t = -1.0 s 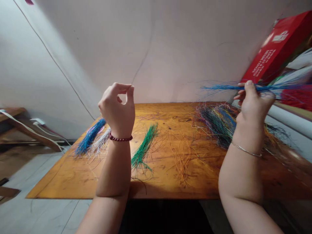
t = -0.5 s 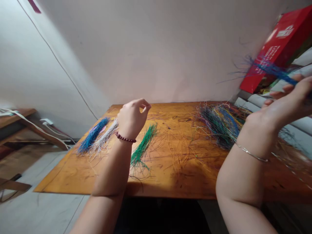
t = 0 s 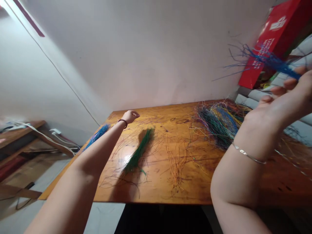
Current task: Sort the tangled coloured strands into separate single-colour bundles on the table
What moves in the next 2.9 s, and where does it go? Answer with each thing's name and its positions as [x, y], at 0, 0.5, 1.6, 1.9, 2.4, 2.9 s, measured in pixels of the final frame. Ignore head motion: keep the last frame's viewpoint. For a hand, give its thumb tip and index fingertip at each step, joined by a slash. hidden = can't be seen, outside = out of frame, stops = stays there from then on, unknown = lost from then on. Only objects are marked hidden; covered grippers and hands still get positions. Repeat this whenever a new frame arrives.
bunch of blue strands: [279, 64] [280, 62] [160, 113] [154, 118] [139, 132] [126, 135]
left hand: [140, 116]/[138, 117] [140, 121]/[139, 120] [127, 125]/[124, 108] [136, 148]/[130, 125] [132, 148]/[133, 148] [113, 144]/[113, 153]
right hand: outside/[294, 71] outside/[299, 69] [146, 111]/[145, 115] [139, 119]/[139, 124] [126, 139]/[131, 146] [120, 145]/[125, 143]

